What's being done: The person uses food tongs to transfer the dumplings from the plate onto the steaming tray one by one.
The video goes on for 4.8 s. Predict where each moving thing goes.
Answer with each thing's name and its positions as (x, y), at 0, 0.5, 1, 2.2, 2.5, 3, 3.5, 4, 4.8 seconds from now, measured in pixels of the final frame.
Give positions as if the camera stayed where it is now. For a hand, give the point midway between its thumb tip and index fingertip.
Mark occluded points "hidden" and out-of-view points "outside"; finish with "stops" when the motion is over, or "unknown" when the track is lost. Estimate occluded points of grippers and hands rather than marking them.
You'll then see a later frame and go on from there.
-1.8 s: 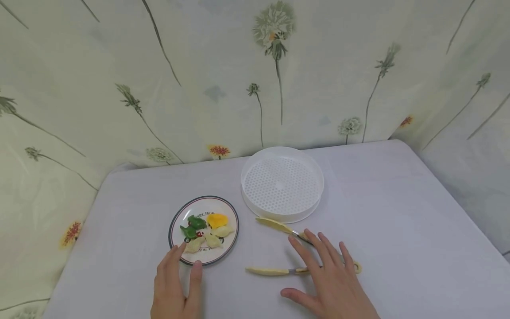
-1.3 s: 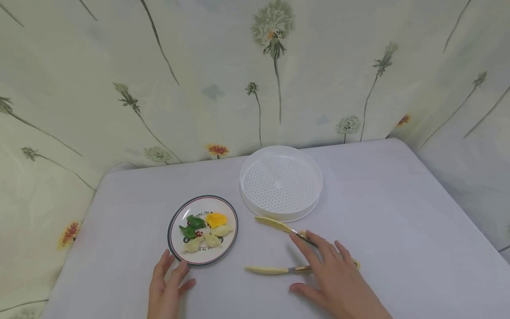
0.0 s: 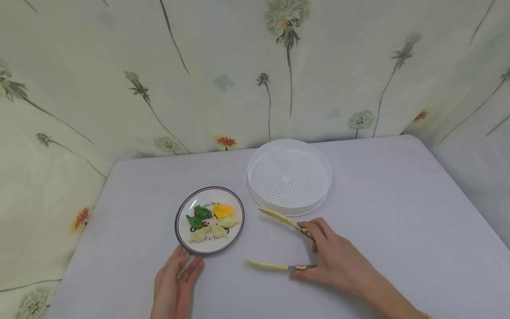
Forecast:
yellow-tipped metal food tongs: (300, 247) (283, 244) (266, 243) (252, 239) (254, 239) (276, 213) (295, 201) (295, 201) (272, 219)
white dumpling: (218, 231) (218, 231) (218, 231) (217, 227) (218, 226) (239, 194) (264, 181) (270, 185) (270, 185)
right hand: (302, 246) (288, 243) (273, 246) (266, 244) (267, 243) (288, 219) (308, 210) (308, 208) (284, 223)

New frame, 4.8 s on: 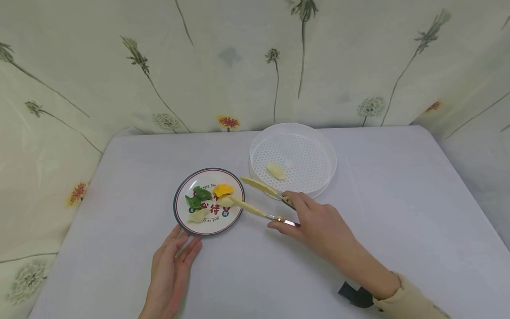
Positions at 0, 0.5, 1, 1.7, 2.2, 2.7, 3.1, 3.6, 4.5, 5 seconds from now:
yellow-tipped metal food tongs: (276, 207) (267, 215) (264, 211) (261, 211) (271, 208) (297, 185) (299, 188) (300, 188) (264, 200) (250, 198)
white dumpling: (226, 202) (226, 202) (226, 202) (223, 204) (229, 197) (260, 165) (264, 168) (263, 173) stops
right hand: (287, 211) (280, 221) (276, 215) (275, 214) (284, 212) (310, 193) (314, 194) (315, 195) (276, 207) (264, 202)

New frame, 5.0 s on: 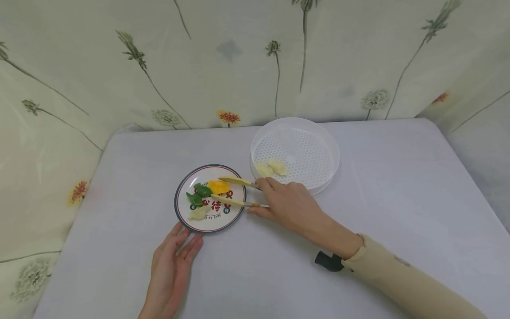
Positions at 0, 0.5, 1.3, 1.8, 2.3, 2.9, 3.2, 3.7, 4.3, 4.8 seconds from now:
yellow-tipped metal food tongs: (251, 195) (250, 195) (261, 193) (284, 174) (292, 170) (291, 169) (281, 176) (252, 196) (235, 199) (234, 198)
yellow dumpling: (218, 187) (220, 188) (226, 183) (249, 157) (262, 151) stops
right hand: (265, 199) (264, 200) (276, 200) (298, 182) (305, 177) (304, 177) (296, 184) (268, 204) (250, 204) (250, 204)

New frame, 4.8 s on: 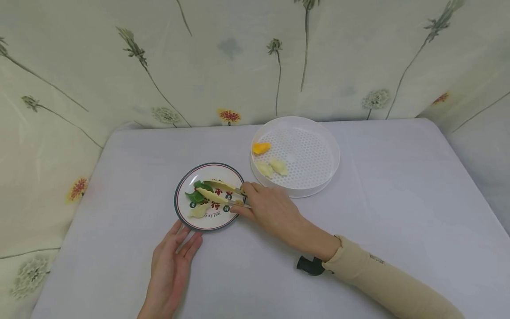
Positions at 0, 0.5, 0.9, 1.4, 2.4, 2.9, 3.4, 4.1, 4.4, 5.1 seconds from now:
yellow-tipped metal food tongs: (234, 197) (238, 196) (251, 182) (290, 168) (294, 173) (281, 179) (261, 195) (241, 212) (237, 212) (235, 212)
green dumpling: (202, 186) (205, 184) (218, 167) (260, 147) (264, 158) stops
right hand: (250, 203) (253, 202) (268, 193) (304, 177) (308, 180) (295, 188) (277, 205) (256, 216) (251, 215) (248, 214)

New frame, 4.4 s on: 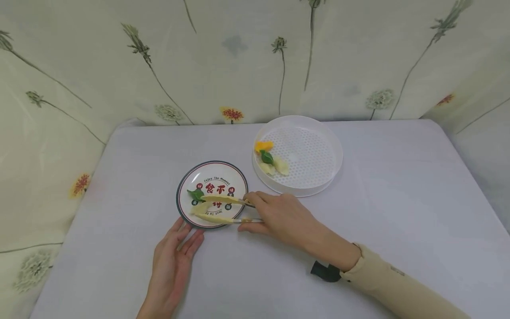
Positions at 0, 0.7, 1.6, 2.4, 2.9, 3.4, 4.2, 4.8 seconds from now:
yellow-tipped metal food tongs: (239, 211) (236, 210) (237, 210) (247, 201) (269, 185) (290, 168) (302, 164) (285, 172)
white dumpling: (202, 208) (201, 207) (200, 208) (210, 194) (234, 172) (259, 149) (297, 156) (297, 156)
right hand: (253, 214) (250, 213) (249, 213) (261, 206) (285, 195) (304, 177) (315, 175) (300, 183)

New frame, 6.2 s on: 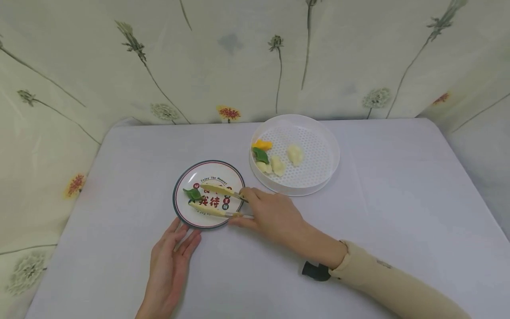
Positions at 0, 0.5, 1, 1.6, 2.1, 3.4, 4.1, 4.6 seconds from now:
yellow-tipped metal food tongs: (232, 205) (226, 203) (226, 203) (227, 203) (232, 195) (281, 171) (303, 164) (305, 165)
green dumpling: (192, 194) (192, 194) (193, 192) (195, 192) (199, 184) (253, 151) (277, 143) (278, 148)
right hand: (248, 209) (240, 209) (240, 208) (242, 207) (246, 200) (296, 180) (316, 173) (317, 174)

